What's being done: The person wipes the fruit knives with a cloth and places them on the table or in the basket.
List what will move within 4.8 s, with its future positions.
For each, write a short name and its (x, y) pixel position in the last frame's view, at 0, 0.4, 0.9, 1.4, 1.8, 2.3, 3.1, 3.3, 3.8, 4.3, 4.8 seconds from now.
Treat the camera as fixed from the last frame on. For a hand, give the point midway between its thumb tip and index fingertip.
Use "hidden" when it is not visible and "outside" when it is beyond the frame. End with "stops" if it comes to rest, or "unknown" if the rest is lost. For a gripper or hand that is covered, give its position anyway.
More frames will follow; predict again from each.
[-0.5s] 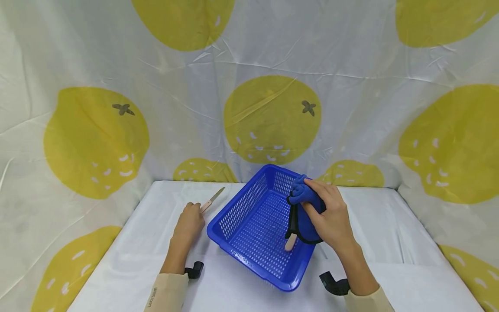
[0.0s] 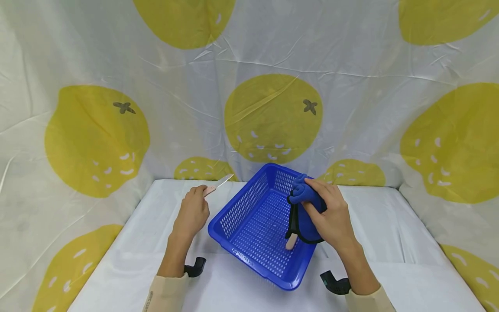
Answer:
pink-handled fruit knife: (212, 189) (226, 186) (245, 190) (256, 197) (258, 206) (258, 206) (262, 205) (262, 205) (260, 203) (259, 202) (259, 208)
blue cloth with black trim: (304, 208) (304, 208) (300, 207) (286, 213) (276, 218) (275, 219) (281, 214) (285, 212) (305, 203) (304, 203) (278, 218)
left hand: (199, 194) (216, 187) (237, 194) (249, 200) (255, 205) (254, 208) stops
right hand: (299, 191) (299, 192) (295, 195) (279, 206) (270, 212) (269, 212) (276, 206) (279, 203) (301, 191) (302, 191) (274, 209)

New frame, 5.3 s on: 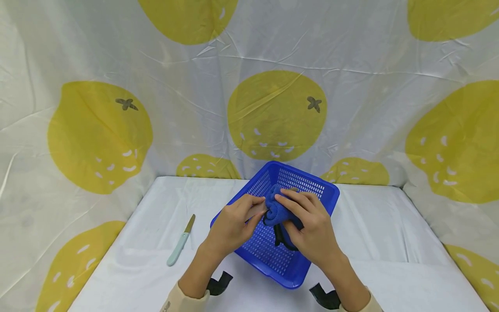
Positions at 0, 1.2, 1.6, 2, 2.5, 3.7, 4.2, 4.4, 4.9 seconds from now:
blue cloth with black trim: (281, 217) (314, 200) (305, 204) (280, 218) (278, 218) (309, 203) (290, 212) (282, 216) (278, 217)
right hand: (275, 208) (310, 188) (301, 194) (275, 210) (272, 211) (305, 191) (284, 203) (276, 208) (272, 211)

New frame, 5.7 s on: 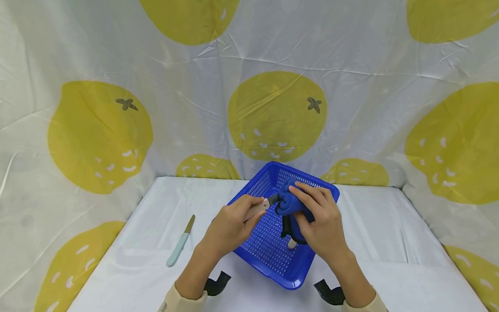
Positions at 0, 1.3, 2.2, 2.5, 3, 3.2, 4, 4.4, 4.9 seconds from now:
blue cloth with black trim: (295, 211) (279, 217) (285, 214) (297, 206) (310, 200) (309, 201) (292, 211) (276, 219) (282, 215)
right hand: (288, 199) (274, 210) (279, 204) (294, 195) (309, 188) (307, 189) (288, 201) (271, 213) (275, 208)

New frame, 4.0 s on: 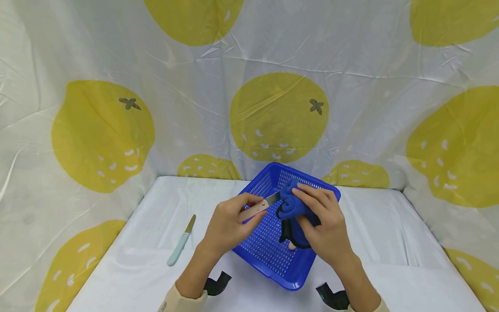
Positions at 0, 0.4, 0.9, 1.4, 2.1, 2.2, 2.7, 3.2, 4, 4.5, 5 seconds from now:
blue cloth with black trim: (294, 212) (278, 219) (284, 216) (294, 209) (307, 204) (301, 207) (284, 217) (284, 215) (310, 203) (302, 207) (279, 218)
right hand: (290, 202) (273, 213) (277, 208) (288, 201) (303, 194) (297, 198) (277, 210) (277, 208) (305, 192) (298, 197) (273, 212)

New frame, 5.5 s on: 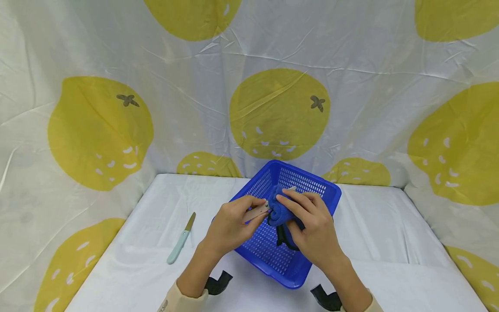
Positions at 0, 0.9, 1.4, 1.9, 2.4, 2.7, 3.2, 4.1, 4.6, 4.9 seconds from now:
blue cloth with black trim: (285, 215) (313, 202) (305, 205) (280, 217) (284, 217) (290, 213) (307, 206) (296, 211) (281, 218) (286, 215)
right hand: (277, 208) (310, 190) (301, 195) (275, 211) (277, 209) (283, 205) (302, 196) (290, 203) (274, 213) (280, 208)

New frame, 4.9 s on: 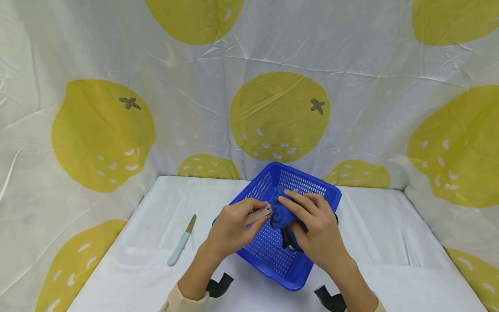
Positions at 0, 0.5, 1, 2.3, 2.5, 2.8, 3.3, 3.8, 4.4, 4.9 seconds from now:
pink-handled fruit knife: (267, 210) (269, 209) (265, 206) (265, 224) stops
blue cloth with black trim: (287, 217) (302, 209) (321, 203) (324, 203) (324, 203) (322, 204) stops
mint-handled fruit knife: (183, 239) (183, 239) (183, 239) (183, 239) (183, 239) (183, 239) (183, 239) (183, 239) (184, 238) (184, 221)
left hand: (262, 215) (262, 216) (259, 214) (256, 204) (250, 202) (238, 201) (199, 211) (192, 226) (182, 233) (181, 220)
right hand: (280, 209) (296, 199) (318, 191) (321, 190) (321, 191) (318, 192) stops

